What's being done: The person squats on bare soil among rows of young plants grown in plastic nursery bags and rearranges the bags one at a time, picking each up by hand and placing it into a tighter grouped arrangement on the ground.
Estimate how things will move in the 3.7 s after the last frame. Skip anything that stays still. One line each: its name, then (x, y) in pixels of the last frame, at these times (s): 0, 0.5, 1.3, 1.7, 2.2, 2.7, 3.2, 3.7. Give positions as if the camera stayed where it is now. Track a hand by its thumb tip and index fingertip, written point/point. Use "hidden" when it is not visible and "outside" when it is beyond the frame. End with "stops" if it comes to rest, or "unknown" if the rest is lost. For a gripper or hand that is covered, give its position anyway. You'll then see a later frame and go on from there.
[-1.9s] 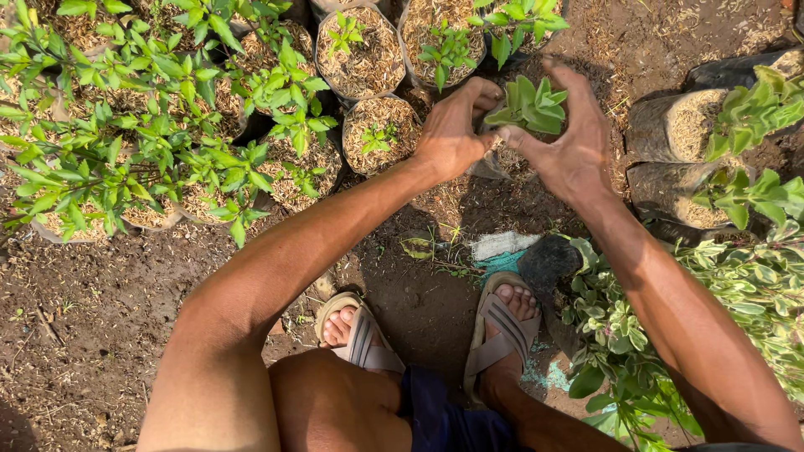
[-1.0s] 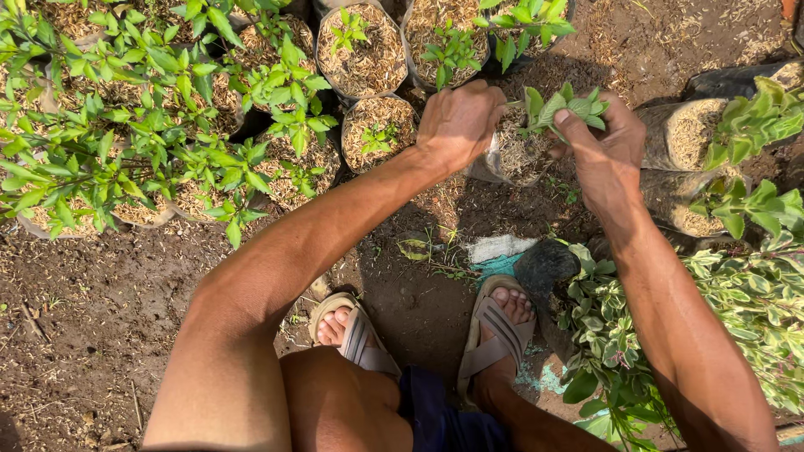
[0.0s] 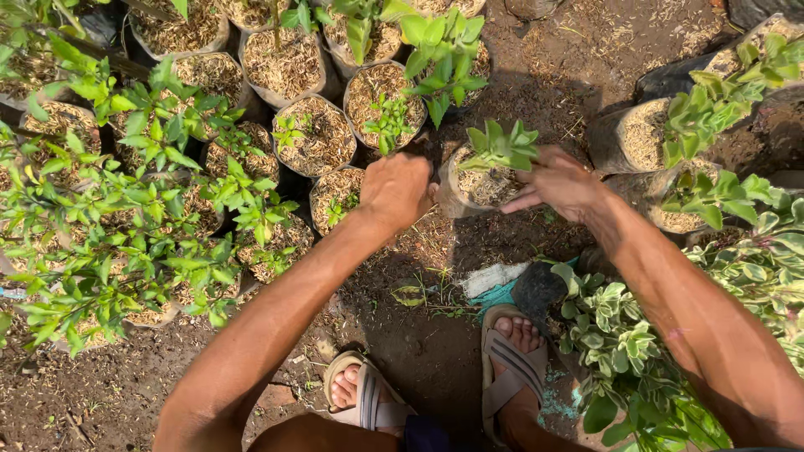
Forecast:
nursery bag with broad-leaved seedling: (481, 178) (536, 45) (536, 64) stops
left hand: (427, 189)/(420, 187) (471, 149)/(472, 124) (473, 151)/(469, 138) (464, 147)/(456, 136) (466, 143)/(457, 148) (465, 146)/(460, 137) (487, 146)/(484, 127) (493, 45)/outside
right hand: (522, 168)/(509, 152) (573, 58)/(568, 29) (579, 47)/(566, 22) outside outside outside outside (575, 54)/(560, 50)

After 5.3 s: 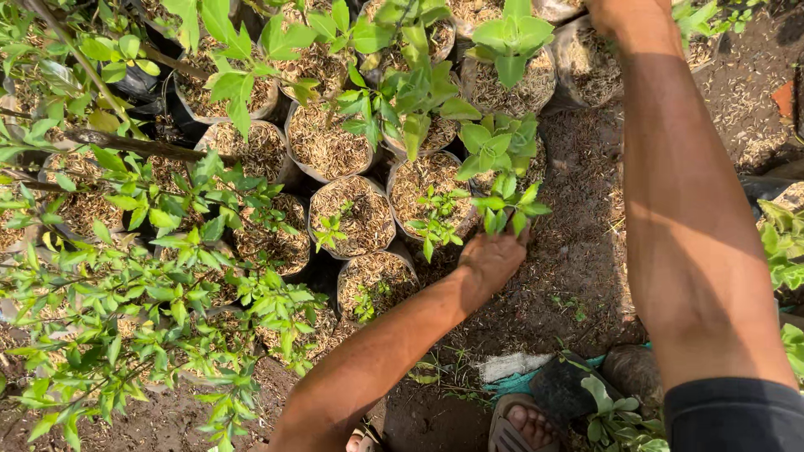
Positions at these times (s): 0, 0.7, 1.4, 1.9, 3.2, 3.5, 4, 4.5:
left hand: (500, 239)/(514, 218) (494, 234)/(508, 215) (502, 253)/(524, 219) (502, 246)/(519, 216) (418, 345)/(425, 341) (418, 342)/(436, 330) (426, 348)/(436, 329) (408, 328)/(395, 330)

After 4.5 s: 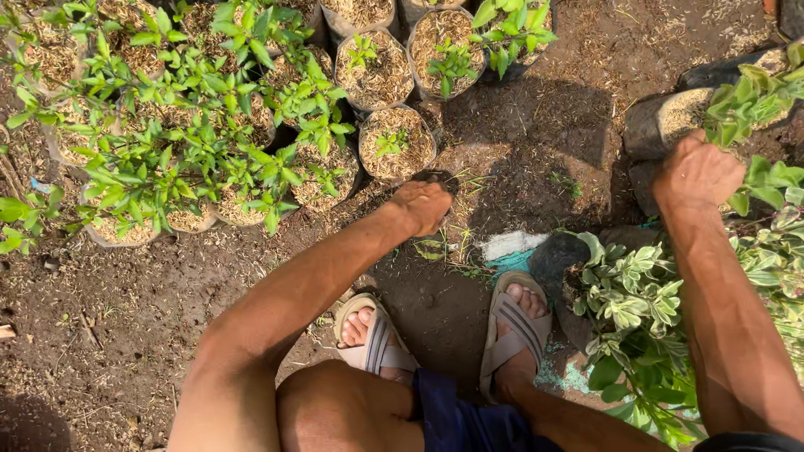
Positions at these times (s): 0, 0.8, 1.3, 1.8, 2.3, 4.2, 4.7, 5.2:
grey nursery bag with leafy seedling: (670, 124) (598, 126) (588, 19) (594, 13) (585, 10) outside stops
grey nursery bag with leafy seedling: (653, 186) (646, 176) outside (655, 1) outside hidden (659, 10) outside
left hand: (418, 198)/(406, 200) (436, 214)/(434, 214) (547, 126)/(537, 113) (587, 26)/(543, 41) (554, 33)/(559, 41) unknown
right hand: (676, 160)/(697, 148) (680, 139)/(664, 140) (640, 43)/(635, 30) (686, 35)/(675, 43) outside outside (685, 16)/(677, 15) (644, 27)/outside

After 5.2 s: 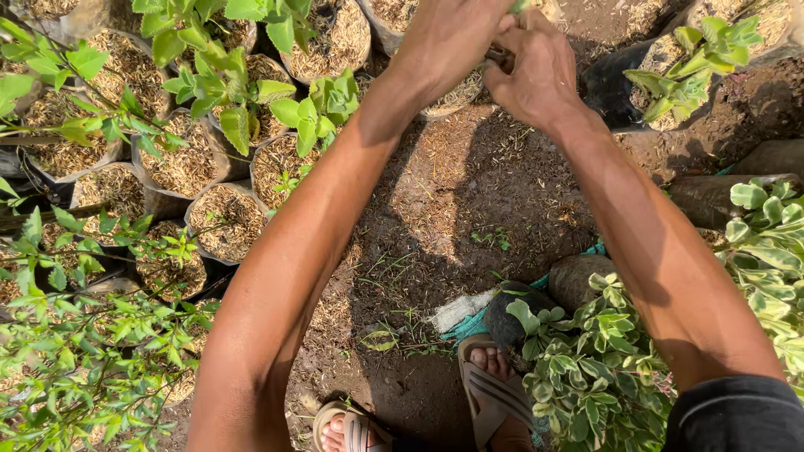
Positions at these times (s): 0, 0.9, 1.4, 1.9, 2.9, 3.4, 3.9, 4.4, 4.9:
grey nursery bag with leafy seedling: (455, 92) (455, 92) (437, 73) (439, 67) (428, 82) stops
grey nursery bag with leafy seedling: (534, 15) (497, 29) stops
black nursery bag with leafy seedling: (646, 85) (646, 85) (646, 85) (646, 85) (646, 85) (637, 99) (541, 154) (429, 189) (378, 238)
left hand: outside/(503, 0) (432, 125)/(422, 122) (446, 102)/(411, 102) (434, 95)/(430, 105) (431, 128)/(421, 121) (407, 196)/(410, 186) (404, 207)/(411, 201) (384, 265)/(383, 238) (320, 203)/(331, 217)
right hand: (501, 68)/(492, 39) (515, 67)/(514, 69) (489, 55)/(482, 52) (518, 96)/(535, 98) (522, 98)/(514, 94) (681, 115)/(663, 103) (607, 177)/(586, 152) (467, 216)/(482, 179) (416, 254)/(415, 209)

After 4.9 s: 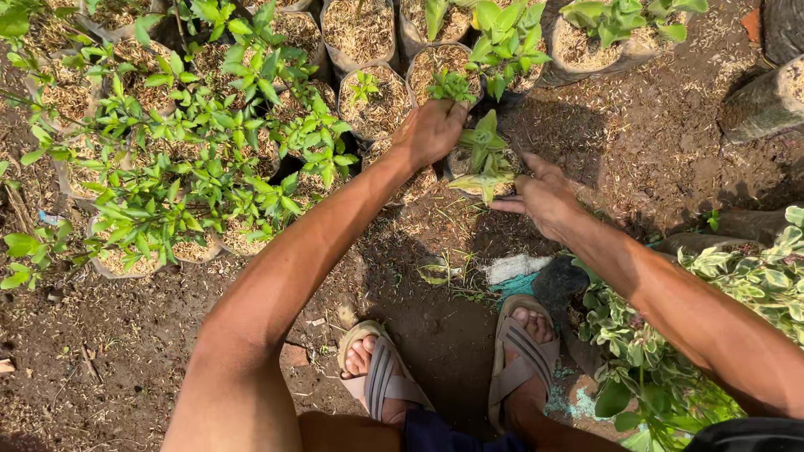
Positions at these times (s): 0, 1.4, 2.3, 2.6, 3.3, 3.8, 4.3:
black nursery bag with leafy seedling: (484, 166) (461, 176) (446, 162) stops
nursery bag with thin sprout: (764, 102) (764, 102) (764, 102) (764, 102) (764, 102) (764, 102) (788, 95)
left hand: (462, 108)/(452, 132) (522, 127)/(501, 103) (516, 261)/(495, 263) (485, 257)/(475, 264) (514, 264)/(491, 264) (521, 242)/(494, 246) (669, 130)/(659, 122)
right hand: (521, 183)/(524, 151) (494, 176)/(483, 164) (655, 340)/(662, 308) (719, 373)/(725, 355) (798, 169)/outside (769, 127)/outside (791, 114)/outside

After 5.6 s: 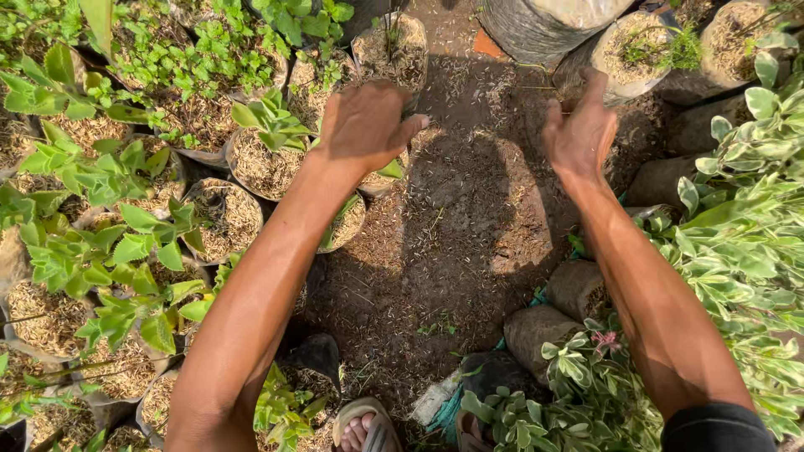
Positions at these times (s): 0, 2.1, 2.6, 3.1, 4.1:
nursery bag with feathery sprout: (627, 59) (437, 31) (433, 31) (428, 30) (439, 28)
left hand: (423, 124)/(402, 118) (397, 98)/(372, 101) (398, 103)/(378, 107) (399, 105)/(374, 121) (465, 208)/(455, 196)
right hand: (557, 102)/(585, 68) (440, 32)/(450, 8) unknown

